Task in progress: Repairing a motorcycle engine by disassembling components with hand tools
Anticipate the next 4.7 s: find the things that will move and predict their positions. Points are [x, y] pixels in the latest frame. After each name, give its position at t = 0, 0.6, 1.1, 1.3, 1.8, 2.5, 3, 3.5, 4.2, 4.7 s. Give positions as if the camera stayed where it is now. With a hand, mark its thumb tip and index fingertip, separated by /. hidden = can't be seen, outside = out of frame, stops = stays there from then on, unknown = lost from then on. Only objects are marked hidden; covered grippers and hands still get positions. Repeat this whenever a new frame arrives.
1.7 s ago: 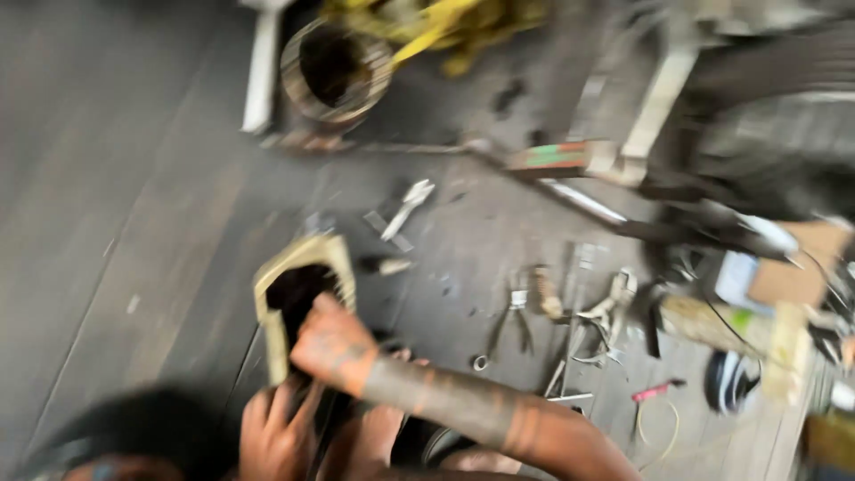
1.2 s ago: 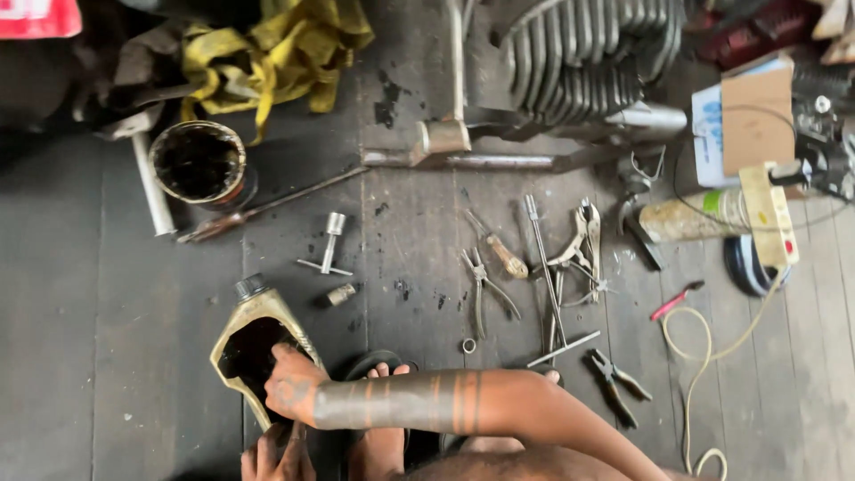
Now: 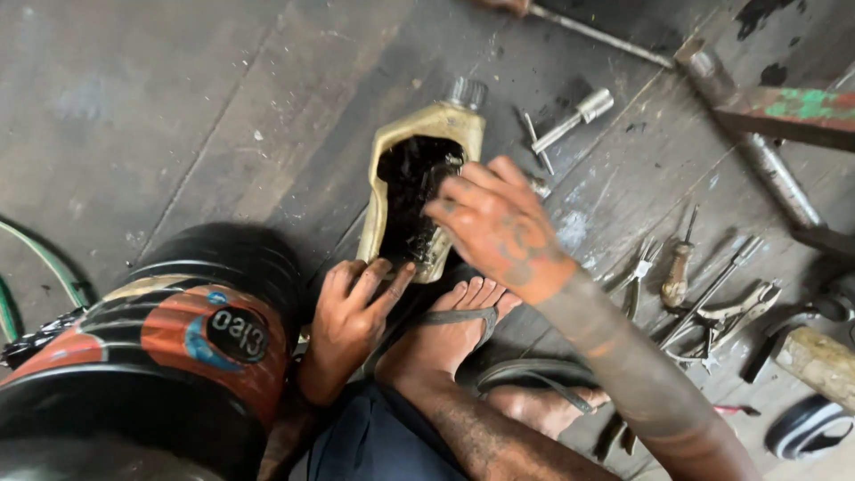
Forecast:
left hand: [386, 287]/[416, 266] [385, 306]/[406, 269] [349, 241]/[353, 234] [376, 251]/[391, 248] outside outside outside outside outside outside
right hand: [429, 210]/[441, 216] [414, 214]/[417, 214] [456, 246]/[455, 240] [540, 288]/[532, 269] outside outside outside outside outside outside

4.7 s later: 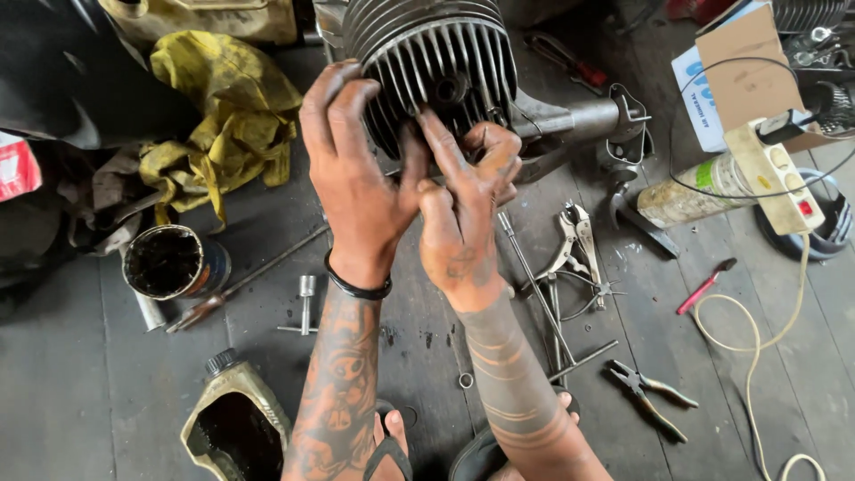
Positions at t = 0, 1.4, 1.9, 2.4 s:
left hand: [409, 132]/[374, 86] [433, 192]/[408, 116] [435, 195]/[409, 118] [438, 216]/[398, 137]
right hand: [423, 189]/[420, 117] [442, 179]/[409, 142] [432, 182]/[417, 163] [456, 206]/[426, 141]

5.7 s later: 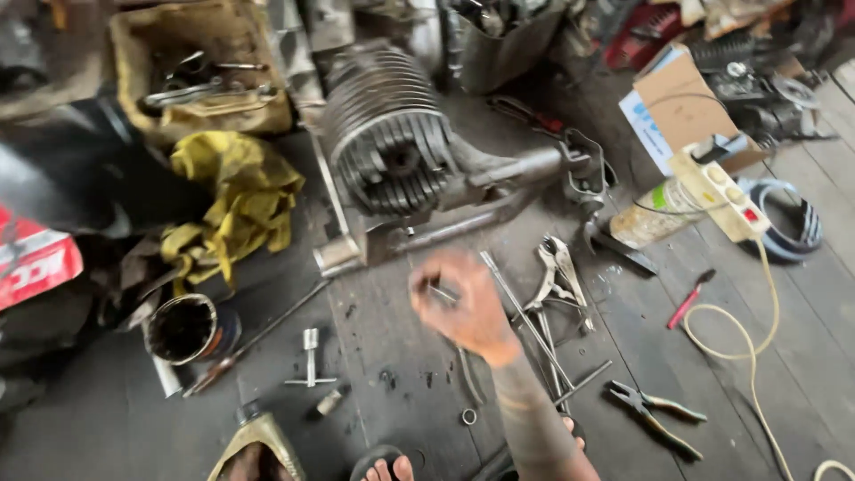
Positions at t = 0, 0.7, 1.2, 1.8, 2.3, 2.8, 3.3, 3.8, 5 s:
small metal nut: hidden [378, 162] [385, 159] [382, 164] [380, 168] [382, 166] [369, 158] [363, 150] [368, 155]
right hand: [404, 304]/[404, 291] [377, 176]/[386, 168] [380, 166]/[388, 163] [371, 163]/[382, 164] [373, 170]/[383, 166] [371, 167]/[384, 173] [360, 157]/[372, 166] [357, 152]/[367, 157] [370, 163]/[372, 153]

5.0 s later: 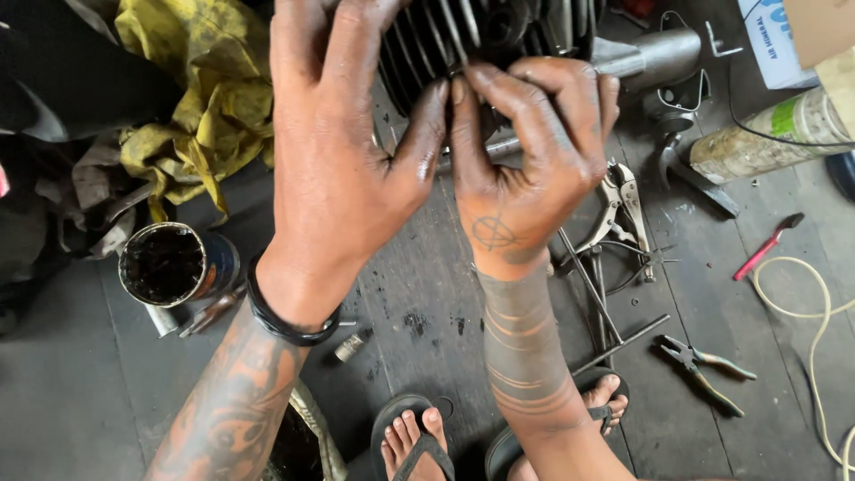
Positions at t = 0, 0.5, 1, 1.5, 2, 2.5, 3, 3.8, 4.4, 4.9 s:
left hand: [439, 94]/outside [408, 137]/outside [407, 141]/outside [405, 149]/outside [407, 161]/[416, 1] [412, 163]/outside [417, 162]/outside [418, 155]/outside [419, 154]/outside [422, 160]/outside
right hand: [456, 86]/[465, 69] [447, 82]/[468, 81] [451, 80]/[472, 72] [447, 77]/[466, 80] [441, 76]/[462, 77] [439, 77]/[458, 82] [434, 90]/[456, 85] [448, 71]/[466, 100] [440, 73]/[462, 92] [440, 79]/[475, 77]

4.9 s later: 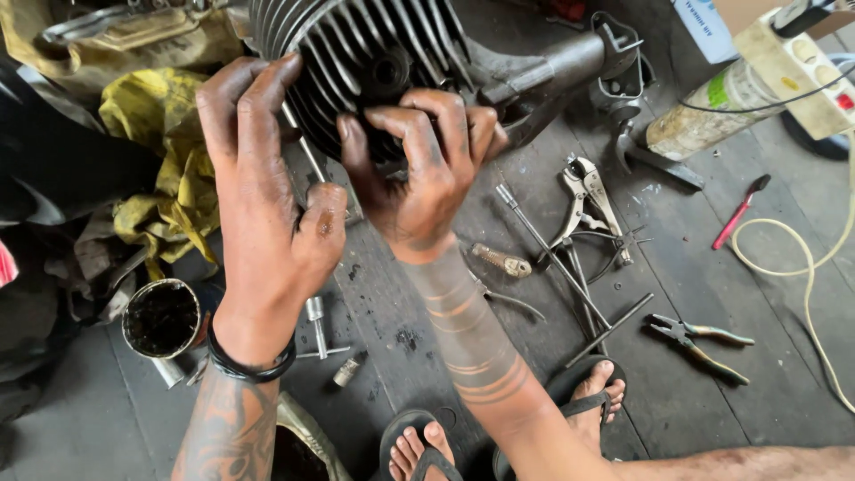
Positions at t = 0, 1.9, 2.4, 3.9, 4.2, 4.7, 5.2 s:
small metal nut: hidden hidden [624, 266] hidden [492, 94] [489, 98] [486, 102]
left hand: [331, 192]/[298, 63] [268, 387]/[278, 369] [425, 290]/[419, 249] [367, 181]/[296, 178] [333, 211]/[283, 171] [291, 236]/[295, 195] [385, 219]/[290, 182]
right hand: [346, 121]/[372, 115] [627, 275]/[635, 264] [622, 267]/[630, 262] [490, 100]/[500, 96] [482, 107]/[498, 94] [490, 103]/[504, 92] [477, 113]/[484, 104]

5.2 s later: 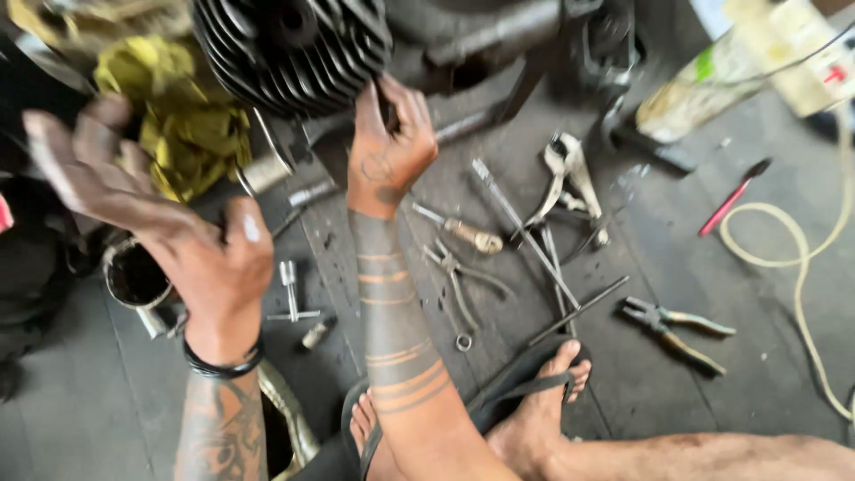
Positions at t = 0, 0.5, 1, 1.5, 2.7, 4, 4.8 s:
small metal nut: [375, 80] [391, 67] [365, 69] [345, 73] [371, 65] hidden [400, 45]
left hand: [241, 193]/[49, 143] [201, 199]/outside [182, 196]/outside [175, 186]/outside [265, 144]/[124, 42] [338, 184]/[249, 105] [412, 135]/[390, 51]
right hand: [366, 91]/[374, 82] [381, 77]/[386, 70] [354, 112]/[374, 61] [388, 83]/[383, 90] [355, 70]/[367, 60] [421, 98]/[432, 52] [424, 117]/[402, 51]

